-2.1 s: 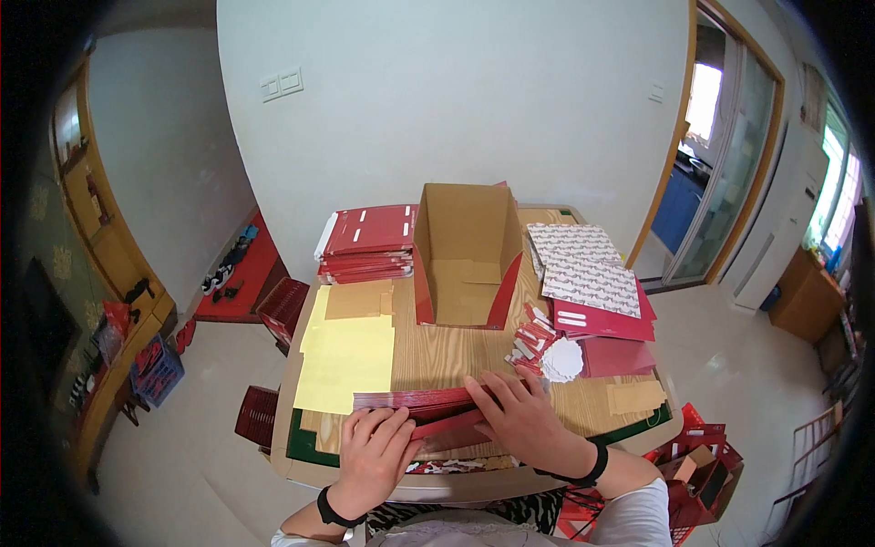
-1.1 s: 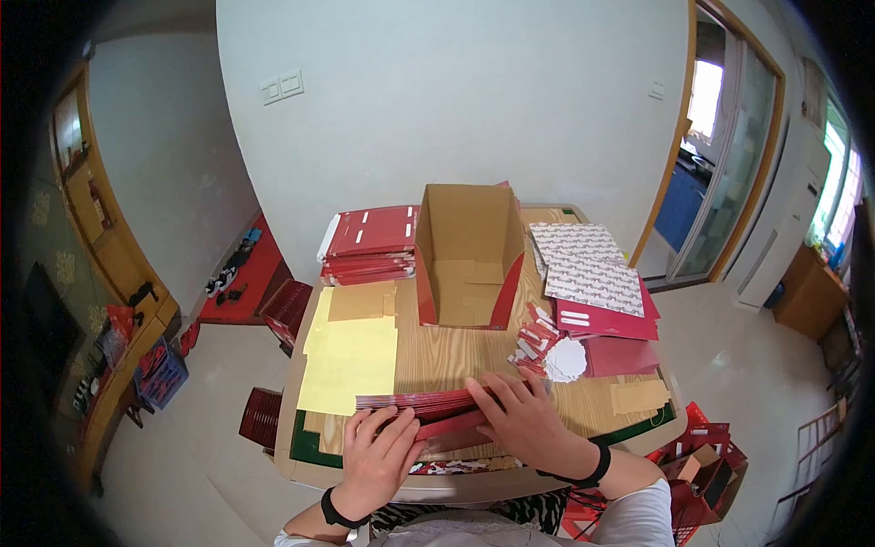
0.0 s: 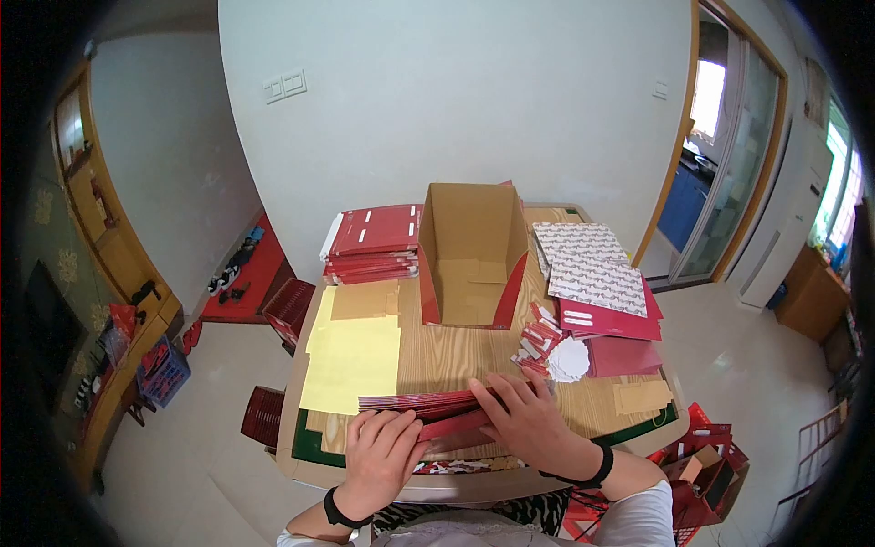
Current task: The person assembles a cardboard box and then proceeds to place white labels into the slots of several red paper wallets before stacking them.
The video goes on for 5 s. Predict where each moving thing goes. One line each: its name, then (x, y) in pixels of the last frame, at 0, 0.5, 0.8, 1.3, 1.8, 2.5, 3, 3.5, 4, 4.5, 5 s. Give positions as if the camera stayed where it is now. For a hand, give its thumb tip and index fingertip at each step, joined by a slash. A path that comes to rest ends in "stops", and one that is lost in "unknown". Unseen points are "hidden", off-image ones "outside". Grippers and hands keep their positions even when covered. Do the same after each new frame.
bundle of red card wallet sheets: (444, 402) (445, 407) (439, 410) (448, 401) (441, 394) (319, 207) (309, 172) (358, 230) (346, 232) (346, 232) (375, 231)
bundle of red card wallet sheets: (451, 431) (454, 433) (453, 436) (477, 432) (466, 458) (224, 396) (220, 376) (220, 343) (289, 380) (306, 301) (255, 294)
left hand: (423, 448)/(420, 425) (430, 443)/(424, 420) (434, 445)/(424, 421) (433, 445)/(421, 428) (417, 472)/(414, 457) (211, 453)/(198, 446) (201, 436)/(190, 429) (201, 403)/(190, 390) (239, 391)/(235, 383) (287, 354)/(299, 340) (249, 338)/(245, 326)
right hand: (486, 429)/(478, 383) (486, 430)/(478, 385) (480, 434)/(478, 387) (524, 393)/(512, 377) (517, 375)/(511, 360) (395, 219)/(395, 209) (351, 196)/(339, 177) (368, 256)/(373, 239) (352, 346)/(349, 350) (346, 302)/(353, 294) (391, 254)/(394, 259)

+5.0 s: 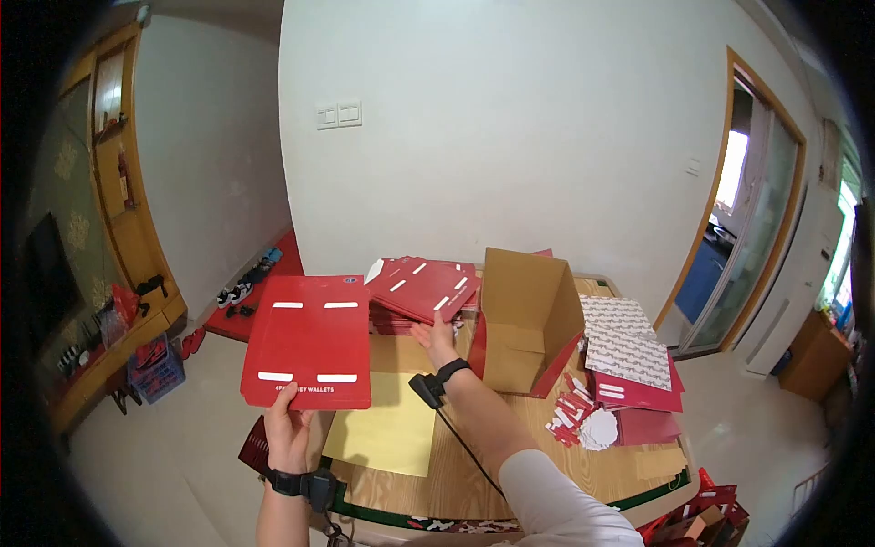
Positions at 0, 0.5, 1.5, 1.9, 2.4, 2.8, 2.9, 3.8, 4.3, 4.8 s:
bundle of red card wallet sheets: (424, 287) (421, 283) (467, 285) (467, 285) hidden hidden hidden hidden hidden hidden
bundle of red card wallet sheets: (310, 342) (307, 332) (415, 286) stops
red die-cut wallet sheets with white-backed flaps: hidden hidden hidden hidden (382, 323) (405, 416) (426, 432) (503, 490) (512, 499) (512, 502)
left hand: (291, 385)/(285, 369) (288, 370)/(285, 357) (409, 304)/(409, 304) (403, 307)/(409, 313) (365, 332)/(375, 334) (405, 498)/(402, 478) (418, 512)/(413, 490) (414, 505)/(420, 500) (426, 508)/(428, 500) (430, 505)/(434, 491)
right hand: (436, 311)/(436, 316) (450, 296)/(461, 298) (529, 482)/(518, 474) (538, 471)/(532, 475) (537, 470)/(532, 472) (512, 481)/(490, 469) (502, 480)/(488, 463) (604, 483)/(615, 445) (572, 518)/(567, 507) (575, 517)/(572, 507)

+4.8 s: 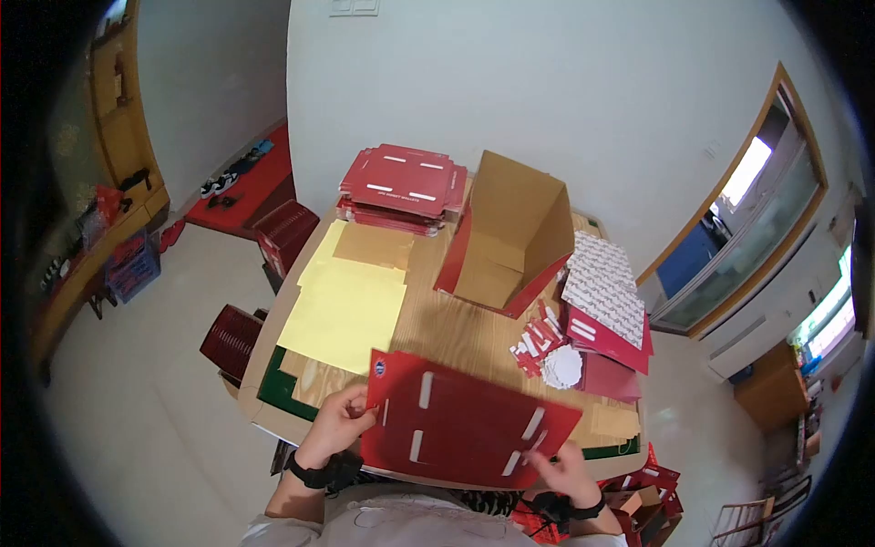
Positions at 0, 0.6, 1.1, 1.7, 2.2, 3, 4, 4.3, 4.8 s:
red die-cut wallet sheets with white-backed flaps: (465, 424) (465, 418) (465, 426) (473, 413) (518, 379) (520, 382) (433, 417) (434, 421) (438, 422)
left hand: (379, 412)/(385, 396) (361, 407)/(372, 404) (381, 410)/(388, 400) (373, 408)/(384, 402) (373, 413)/(378, 414) (379, 458)/(392, 439) (389, 381)/(390, 367) (401, 379)/(400, 365) (426, 385)/(430, 365)
right hand: (528, 456)/(526, 444) (529, 439)/(527, 427) (524, 466)/(524, 452) (538, 431)/(535, 420) (568, 416)/(570, 403) (568, 420)/(572, 404) (488, 415)/(492, 405) (475, 403)/(479, 379) (455, 392)/(451, 360)

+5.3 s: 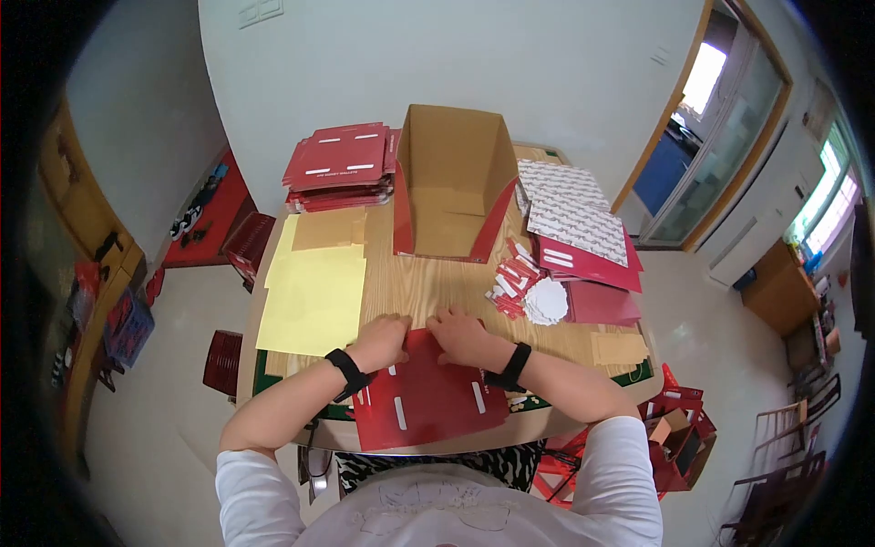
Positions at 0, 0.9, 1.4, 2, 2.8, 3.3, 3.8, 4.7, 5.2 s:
left hand: (404, 358)/(401, 334) (405, 352)/(409, 337) (407, 350)/(409, 343) (422, 386)/(427, 361) (403, 401)/(412, 370) (401, 397)/(413, 368) (399, 398)/(412, 371) (418, 361)/(415, 353) (419, 364)/(415, 359)
right hand: (445, 361)/(435, 326) (445, 351)/(434, 336) (454, 360)/(450, 353) (454, 382)/(443, 354) (454, 394)/(441, 366) (467, 392)/(452, 365) (467, 390)/(451, 365) (444, 364)/(440, 356) (443, 362)/(437, 352)

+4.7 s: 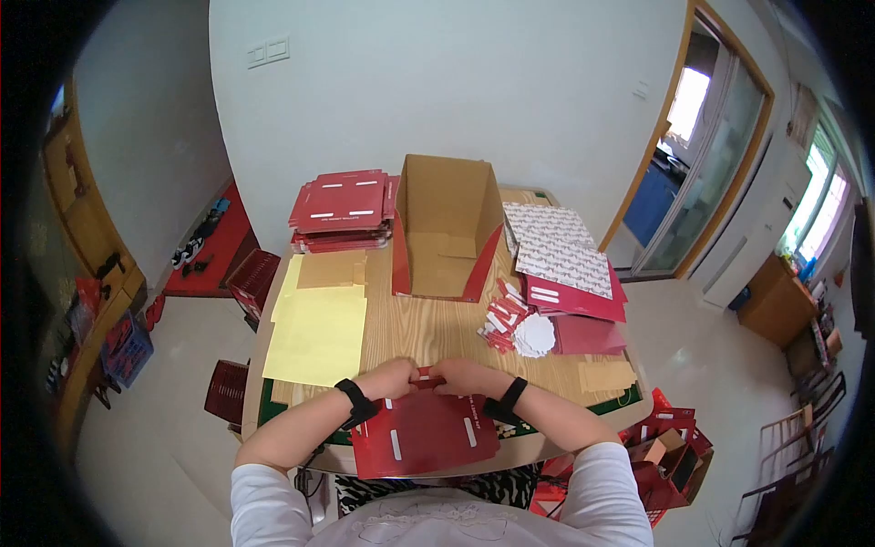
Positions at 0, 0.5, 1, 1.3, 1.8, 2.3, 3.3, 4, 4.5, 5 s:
red die-cut wallet sheets with white-backed flaps: (424, 423) (423, 423) (423, 421) (422, 422) (425, 421) (425, 422) (423, 420) (435, 382) (428, 375) (428, 405)
left hand: (415, 391)/(412, 384) (416, 393)/(412, 389) (408, 394)/(405, 389) (413, 400)/(414, 396) (424, 428)/(421, 404) (423, 433)/(423, 411) (404, 441)/(409, 416) (380, 394)/(378, 392) (351, 393)/(354, 395) (374, 378)/(377, 370)
right hand: (439, 394)/(435, 387) (439, 392)/(433, 383) (437, 392)/(435, 385) (444, 413)/(443, 402) (446, 419)/(442, 399) (442, 427)/(434, 404) (459, 423)/(445, 400) (500, 377)/(517, 331) (487, 363)/(472, 345) (453, 370)/(449, 360)

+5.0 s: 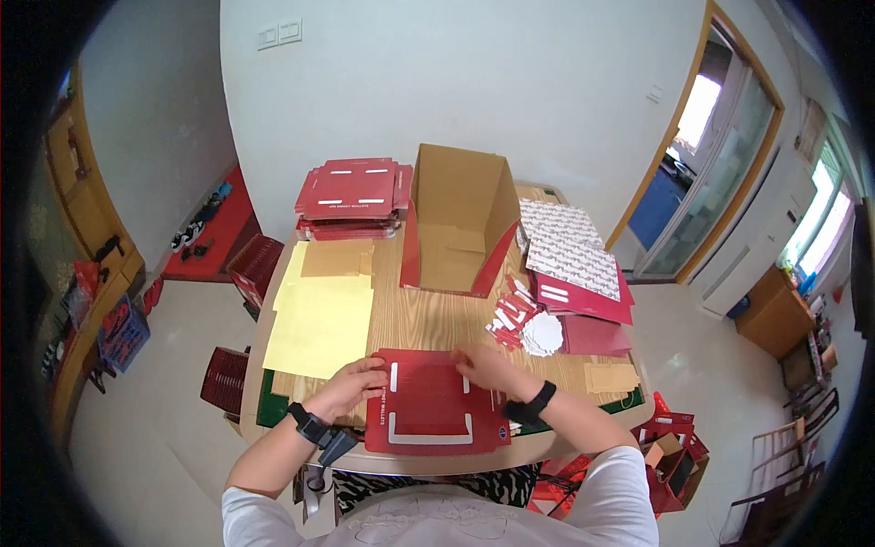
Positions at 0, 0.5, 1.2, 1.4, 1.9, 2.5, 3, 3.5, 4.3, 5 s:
left hand: (380, 373)/(384, 365) (406, 374)/(405, 370) (412, 385)/(416, 371) (413, 381)/(417, 373) (428, 419)/(437, 394) (410, 432)/(418, 404) (410, 429)/(415, 402) (416, 389)/(415, 382) (418, 395)/(415, 391) (424, 417)/(424, 405)
right hand: (461, 366)/(457, 356) (457, 389)/(451, 370) (447, 386)/(442, 369) (449, 386)/(444, 375) (458, 410)/(446, 388) (468, 417)/(451, 391) (470, 411)/(455, 390) (449, 387)/(448, 380) (448, 393)/(446, 387) (452, 413)/(444, 392)

